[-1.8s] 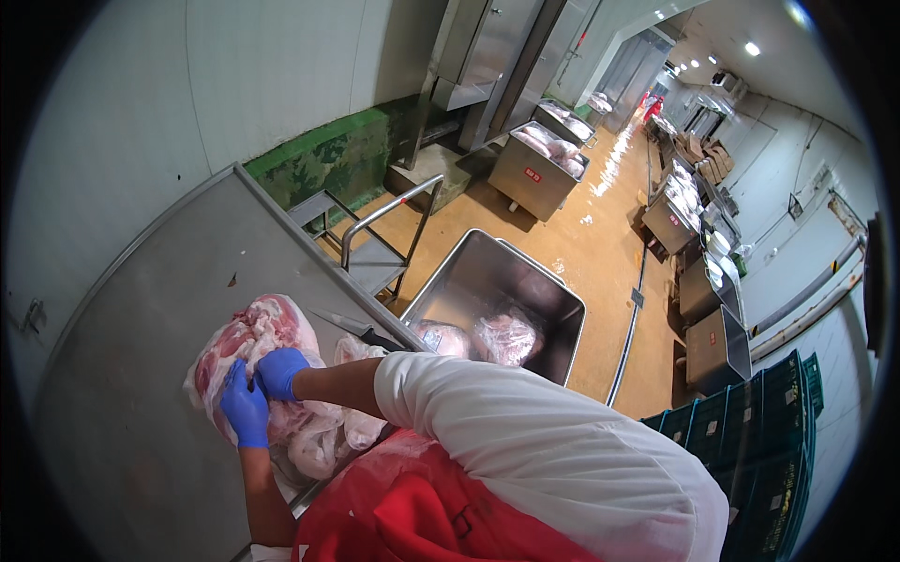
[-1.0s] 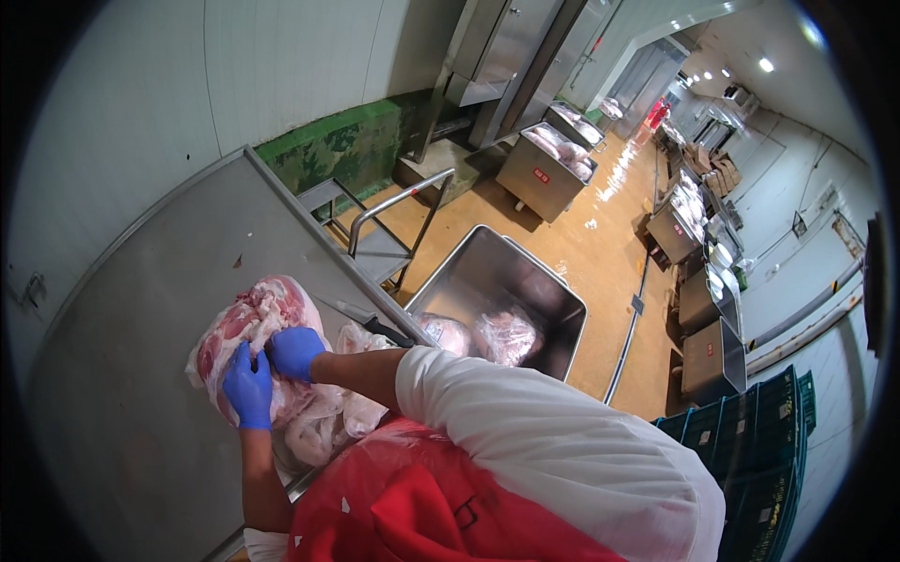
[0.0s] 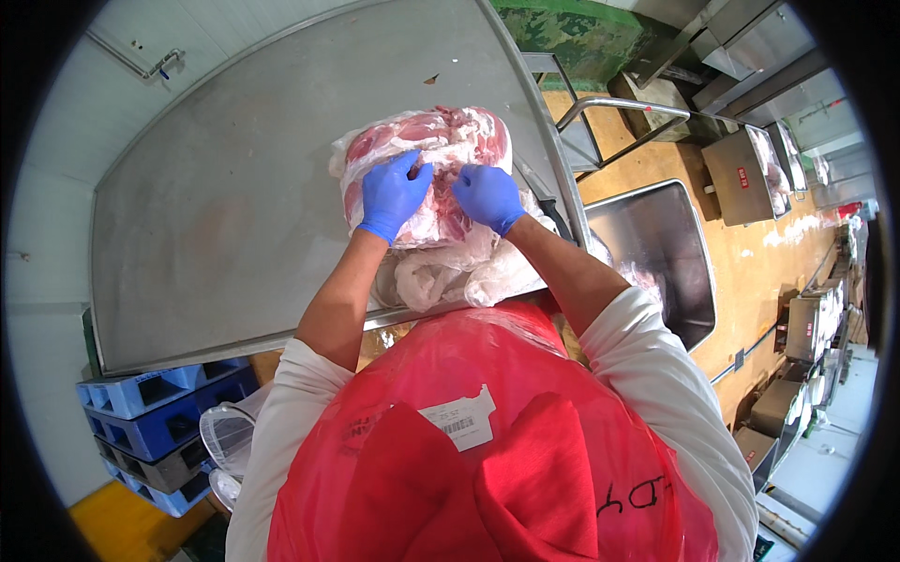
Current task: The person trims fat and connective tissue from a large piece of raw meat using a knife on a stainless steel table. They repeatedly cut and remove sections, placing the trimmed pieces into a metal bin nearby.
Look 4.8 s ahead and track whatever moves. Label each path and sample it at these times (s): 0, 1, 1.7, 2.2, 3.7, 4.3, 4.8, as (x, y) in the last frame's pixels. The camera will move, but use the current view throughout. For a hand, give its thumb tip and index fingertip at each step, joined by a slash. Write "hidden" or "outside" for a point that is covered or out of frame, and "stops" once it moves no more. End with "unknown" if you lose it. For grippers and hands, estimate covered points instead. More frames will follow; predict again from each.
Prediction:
large piece of raw meat: (426, 171) (427, 173) (430, 175) (433, 175) (417, 167) (408, 169) (409, 165)
black-handled knife: (544, 201) (544, 201) (543, 200) (541, 204) (488, 173) (431, 147) (517, 174)
left hand: (429, 167)/(419, 155) (431, 170)/(423, 157) (429, 171)/(424, 156) (425, 169)/(425, 152) (476, 221)/(464, 195) (446, 224)/(444, 213) (431, 214)/(423, 203)
right hand: (453, 181)/(462, 185) (454, 194)/(462, 198) (551, 232)/(560, 223) (547, 225)/(552, 231) (543, 189)/(515, 170) (466, 129)/(465, 128) (557, 176)/(543, 171)

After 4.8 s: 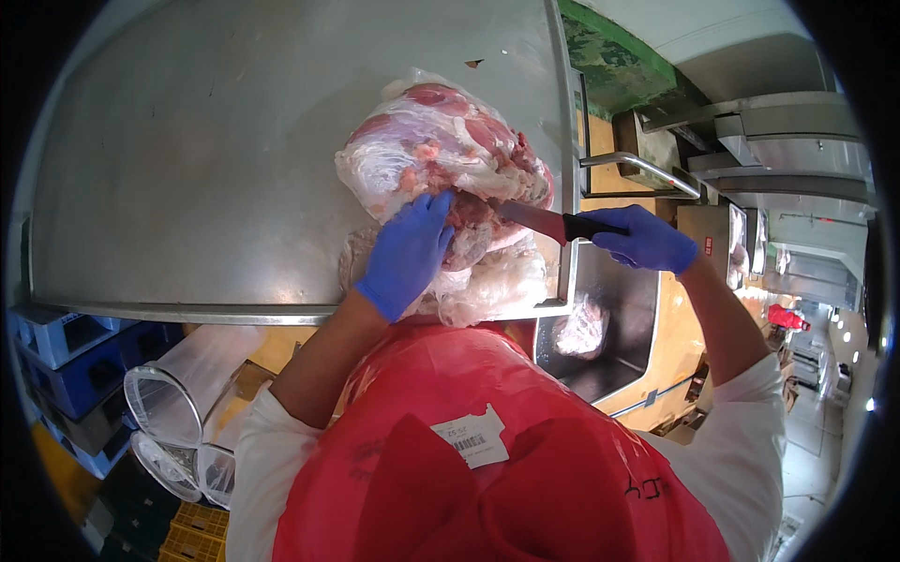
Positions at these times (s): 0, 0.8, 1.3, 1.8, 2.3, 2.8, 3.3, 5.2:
large piece of raw meat: (443, 166) (450, 168) (453, 163) (460, 160) (462, 166) (463, 168) (466, 164) (480, 166)
black-handled knife: (560, 226) (539, 230) (554, 229) (557, 225) (547, 239) (538, 252) (541, 262) (544, 235)
left hand: (449, 229)/(446, 215) (397, 120)/(381, 94) (419, 110)/(408, 89) (433, 103)/(425, 84) (445, 109)/(437, 89) (443, 111)/(434, 90) (443, 109)/(435, 90) (462, 191)/(454, 192)
right hand: (596, 243)/(580, 228) (587, 263)/(580, 239) (586, 243)/(572, 215) (604, 272)/(589, 224) (585, 277)/(575, 240) (553, 291)/(552, 256) (549, 304)/(552, 269) (553, 282)/(550, 259)

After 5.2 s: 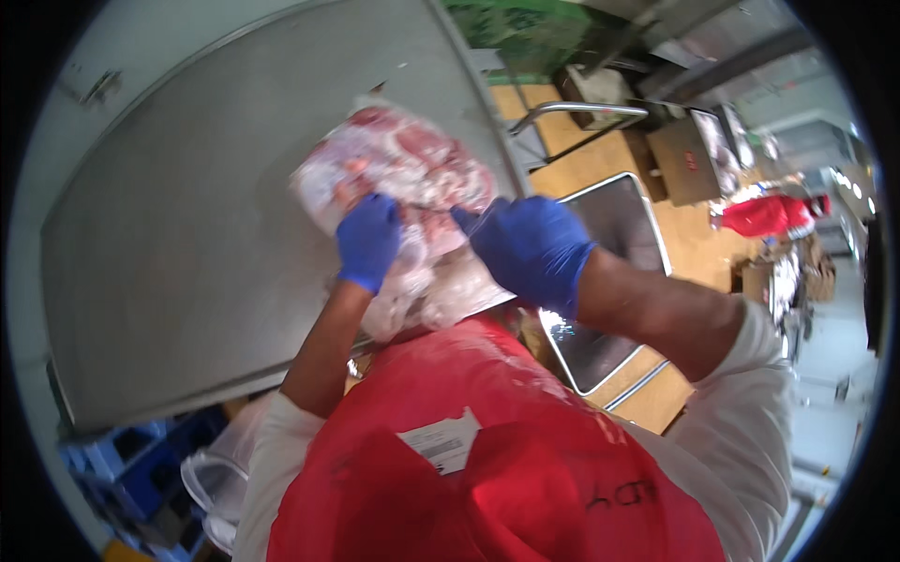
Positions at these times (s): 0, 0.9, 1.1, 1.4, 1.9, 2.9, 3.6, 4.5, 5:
large piece of raw meat: (394, 180) (377, 181) (363, 194) (362, 204) (355, 201) (371, 188) stops
black-handled knife: (450, 212) (429, 193) (425, 189) (419, 184) (456, 196) (466, 203) (478, 235) (562, 253) (492, 205)
left hand: (388, 209)/(383, 213) (372, 212)/(371, 218) (369, 216)/(366, 218) (363, 226)/(361, 218) (357, 221)/(353, 218) (369, 216)/(366, 217) (363, 221)/(360, 221) (296, 346)/(290, 340) (393, 222)/(381, 213)
right hand: (481, 250)/(473, 231) (491, 260)/(462, 228) (441, 243)/(435, 239) (415, 178)/(415, 172) (473, 221)/(471, 217) (509, 215)/(490, 196) (514, 254)/(499, 229) (581, 264)/(577, 264) (505, 233)/(508, 217)

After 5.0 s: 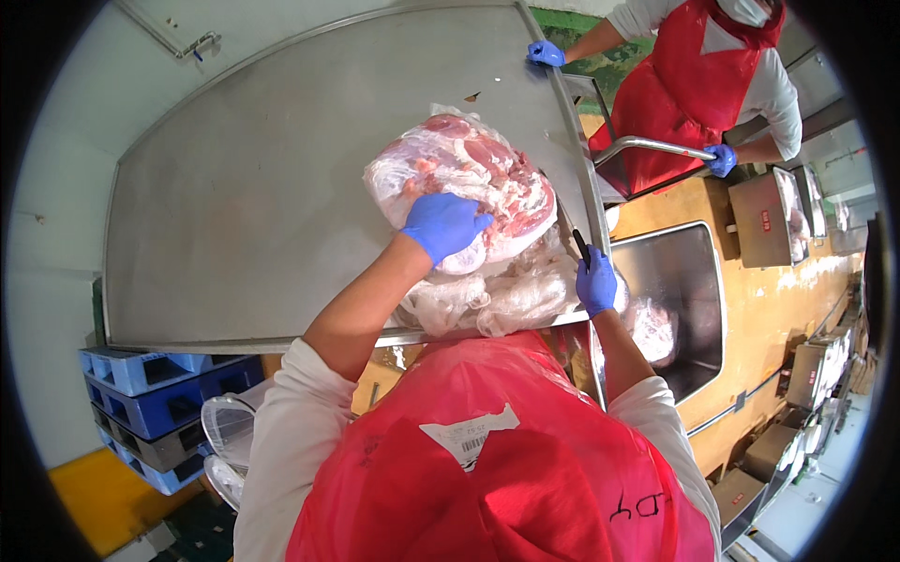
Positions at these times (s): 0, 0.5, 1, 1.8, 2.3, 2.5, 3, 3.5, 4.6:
large piece of raw meat: (461, 191) (457, 192) (458, 186) (458, 186) (458, 186) (469, 187) (471, 194) (489, 214) (476, 189)
crumpled clear plastic wrap: (489, 295) (489, 295) (489, 296) (194, 440) hidden hidden hidden hidden hidden
left hand: (477, 224)/(468, 214) (456, 215)/(442, 220) (467, 337)/(430, 277) (193, 452)/(168, 429) (281, 426)/(271, 430) (316, 321)/(302, 306) (408, 146)/(408, 153) (415, 181)/(420, 191) (422, 192)/(411, 203)
right hand: (582, 262)/(589, 248) (561, 273)/(569, 254) (515, 299)/(552, 260) (197, 423)/(204, 430) (393, 309)/(389, 284) (454, 200)/(468, 165) (488, 262)/(502, 219) (544, 213)/(558, 172) (489, 228)/(504, 190)

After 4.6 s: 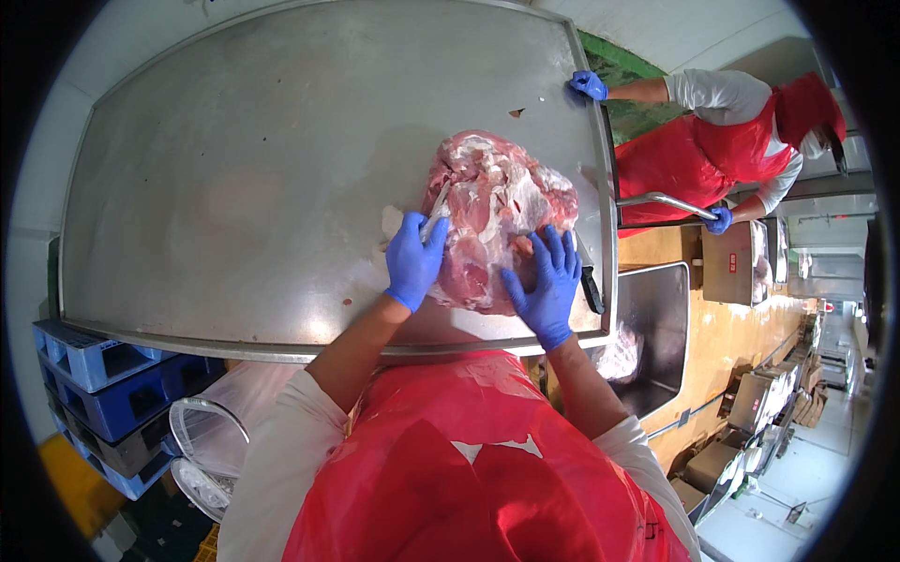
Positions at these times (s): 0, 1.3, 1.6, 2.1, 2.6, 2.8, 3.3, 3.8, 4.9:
large piece of raw meat: (498, 221) (493, 221) (479, 212) (473, 199) (489, 206) (488, 203) (497, 214) (498, 205) (488, 226)
black-handled knife: (585, 267) (585, 267) (577, 268) (615, 323) (606, 337) (612, 334) (609, 332) (586, 311) (510, 293)
left hand: (446, 218)/(430, 226) (488, 295)/(463, 299) (505, 276)/(503, 286) (505, 266)/(498, 280) (521, 254)/(517, 272) (519, 269)/(505, 277) (467, 266)/(434, 216) (426, 225)/(424, 191) (441, 260)/(444, 263)
right hand: (511, 270)/(536, 235) (578, 250)/(595, 231) (570, 298)/(582, 284) (601, 344)/(608, 328) (603, 357)/(612, 331) (616, 353)/(622, 325) (625, 346)/(629, 314) (620, 315)/(616, 284) (587, 289)/(573, 259)

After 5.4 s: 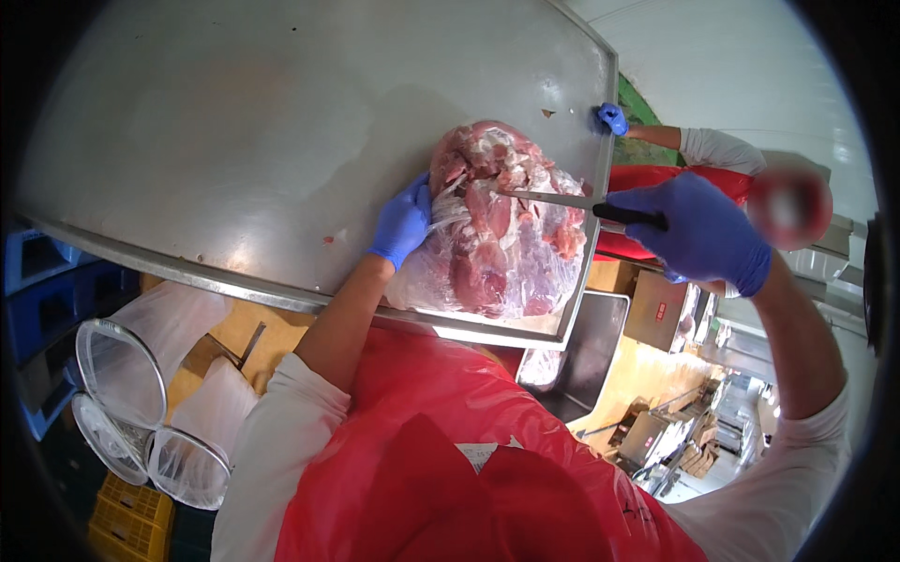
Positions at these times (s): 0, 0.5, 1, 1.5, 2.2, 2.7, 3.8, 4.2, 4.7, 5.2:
large piece of raw meat: (499, 222) (506, 225) (504, 221) (511, 212) (505, 201) (497, 182) (495, 203) (500, 211) (472, 196) (476, 195)
black-handled knife: (588, 205) (563, 274) (521, 298) (573, 285) (554, 283) (551, 303) (561, 356) (544, 352) (470, 339) (500, 374)
left hand: (424, 186)/(428, 171) (439, 191)/(439, 188) (435, 189)/(425, 195) (479, 204)/(480, 211) (475, 240)/(466, 260) (478, 290)/(467, 277) (506, 161)/(486, 87) (515, 166)/(481, 97) (491, 145)/(473, 115) (483, 148)/(459, 122)
right hand: (630, 233)/(614, 212) (567, 323)/(575, 284) (505, 333)/(523, 307) (581, 333)/(585, 300) (557, 331)/(563, 293) (541, 341)/(556, 320) (564, 401)/(572, 371) (542, 394)/(553, 363) (452, 372)/(479, 349) (482, 409)/(508, 387)

